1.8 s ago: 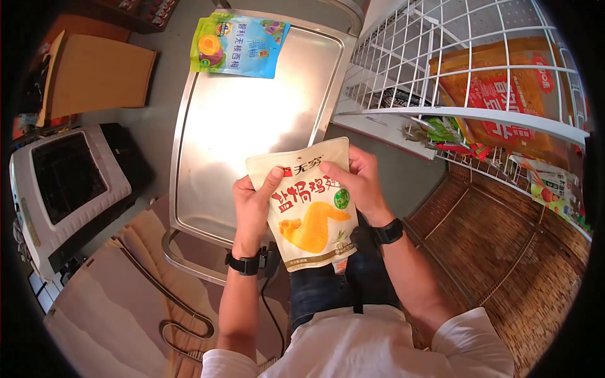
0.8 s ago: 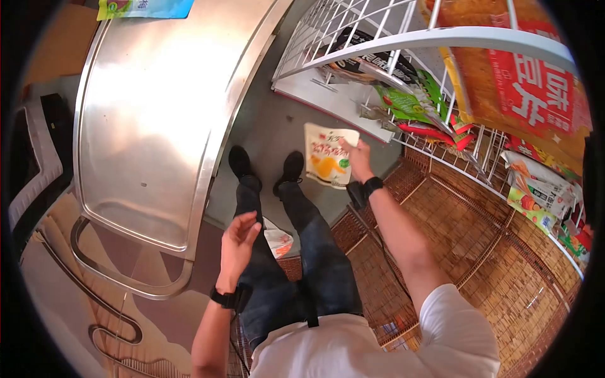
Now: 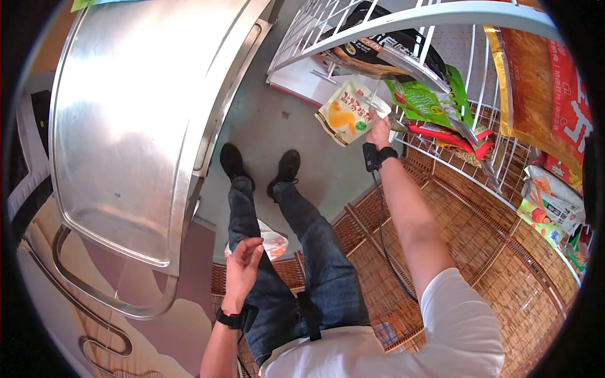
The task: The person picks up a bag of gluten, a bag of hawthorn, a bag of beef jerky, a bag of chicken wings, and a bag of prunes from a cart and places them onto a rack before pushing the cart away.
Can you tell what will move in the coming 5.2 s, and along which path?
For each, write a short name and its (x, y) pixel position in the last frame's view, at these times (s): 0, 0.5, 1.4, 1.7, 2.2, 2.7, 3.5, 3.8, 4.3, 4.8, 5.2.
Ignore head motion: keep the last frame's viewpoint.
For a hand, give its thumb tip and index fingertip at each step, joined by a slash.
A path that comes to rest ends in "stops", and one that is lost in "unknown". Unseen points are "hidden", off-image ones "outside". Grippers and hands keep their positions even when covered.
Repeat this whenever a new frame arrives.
cream bag of chicken wings: (350, 112) (350, 106) (376, 93) stops
blue and green prune bags: (97, 3) (97, 3) (97, 3) (97, 3) outside (169, 159) (69, 145) (103, 174) (147, 297) (264, 318) (356, 298)
left hand: (261, 249)/(261, 242) (259, 249)/(259, 242) (231, 193)/(236, 176) (92, 17)/(102, 32) outside (176, 214)/(192, 202) (75, 180)/(36, 123) (80, 183)/(70, 152) (83, 243)/(94, 213) (234, 293)/(235, 268) (360, 284)/(358, 272)
right hand: (372, 108)/(374, 105) (370, 106)/(372, 102) (322, 208)/(325, 200) (327, 234)/(326, 227) (327, 232)/(326, 227) (193, 168)/(202, 158) (75, 204)/(43, 145) (97, 168)/(79, 130) (92, 196)/(121, 166) (331, 262)/(304, 243) (406, 260)/(387, 253)

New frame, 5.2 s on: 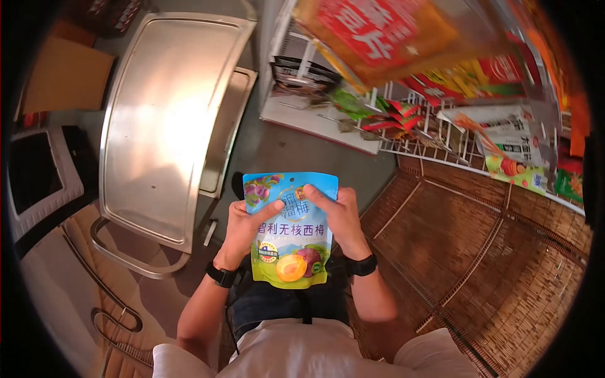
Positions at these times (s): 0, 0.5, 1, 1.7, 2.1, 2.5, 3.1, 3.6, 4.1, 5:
blue and green prune bags: (290, 228) (347, 184) (346, 143) (347, 134) (348, 136) (348, 134) (347, 132) (342, 125) stops
left hand: (281, 206)/(281, 200) (302, 225)/(297, 216) (292, 242)/(291, 239) (293, 242)/(292, 240) (293, 243)/(292, 240) (292, 244)/(291, 241) (294, 243)/(292, 241) (290, 243)/(289, 241) (276, 249)/(275, 245) (216, 236)/(217, 233)
right hand: (309, 188)/(305, 191) (358, 171)/(356, 173) (358, 134)/(357, 138) (359, 130)/(357, 129) (359, 131)/(359, 130) (359, 130)/(358, 129) (357, 130)/(357, 128) (354, 131)/(356, 131) (345, 229)/(345, 227) (344, 261)/(340, 260)

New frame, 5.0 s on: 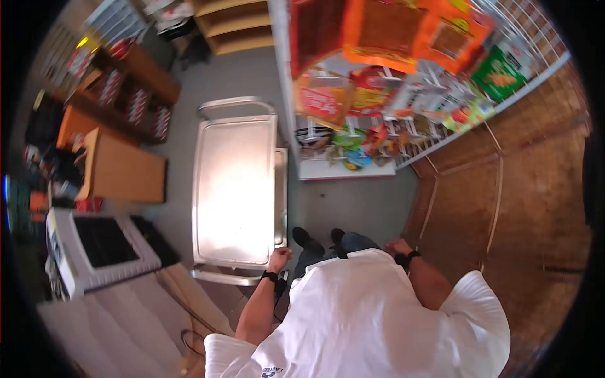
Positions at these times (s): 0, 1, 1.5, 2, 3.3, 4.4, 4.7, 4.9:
stainless steel cart: (236, 189) (233, 198) (238, 190) (237, 180) (226, 183) stops
left hand: (290, 251)/(290, 251) (244, 283)/(252, 282) (244, 268)/(249, 269) (247, 251)/(247, 253) (239, 238)/(244, 242) (238, 239)/(245, 242) (236, 240)/(242, 243) (242, 237)/(247, 240)
right hand: (387, 246)/(385, 247) (382, 228)/(380, 229) (380, 274)/(377, 274) (375, 278)/(373, 279) (378, 161)/(365, 158) (358, 177)/(357, 170) (357, 158)/(357, 151) (353, 152)/(355, 148)

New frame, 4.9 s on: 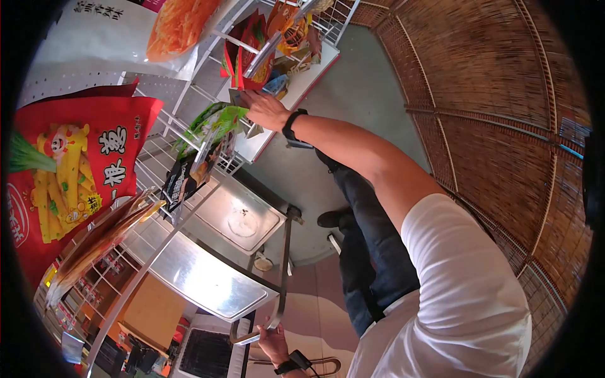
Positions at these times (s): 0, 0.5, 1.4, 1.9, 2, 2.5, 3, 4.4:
stainless steel cart: (200, 272) (202, 272) (199, 272) (197, 287) (194, 289) (189, 291) (188, 300) (175, 284)
left hand: (256, 328)/(264, 322) (257, 327)/(263, 322) (256, 327)/(266, 318) (261, 326)/(264, 319) (257, 325)/(262, 317) (262, 319)/(263, 313) (260, 322)/(262, 315) (242, 314)/(251, 303)
right hand: (253, 112)/(249, 103) (250, 104)/(250, 102) (305, 150)/(292, 135) (402, 215)/(402, 211) (404, 215)/(404, 212) (412, 223)/(408, 220) (429, 244)/(425, 241) (390, 220)/(393, 219)

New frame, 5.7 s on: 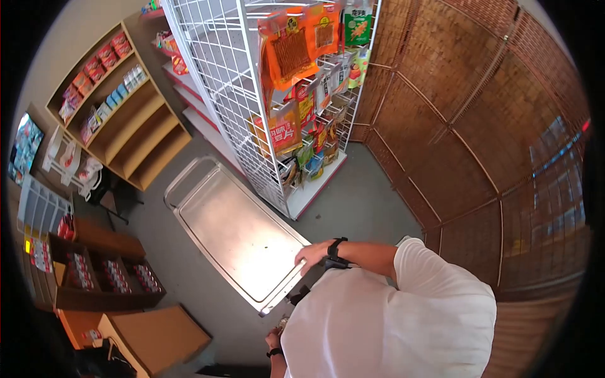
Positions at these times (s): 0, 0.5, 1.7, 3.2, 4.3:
stainless steel cart: (241, 234) (241, 237) (258, 230) (205, 225) hidden
left hand: (276, 329)/(278, 327) (269, 329)/(270, 327) (265, 309)/(268, 309) (230, 342)/(233, 341) unknown
right hand: (303, 276)/(297, 264) (313, 276)/(303, 266) (309, 270)/(303, 269) (268, 254)/(265, 252) unknown

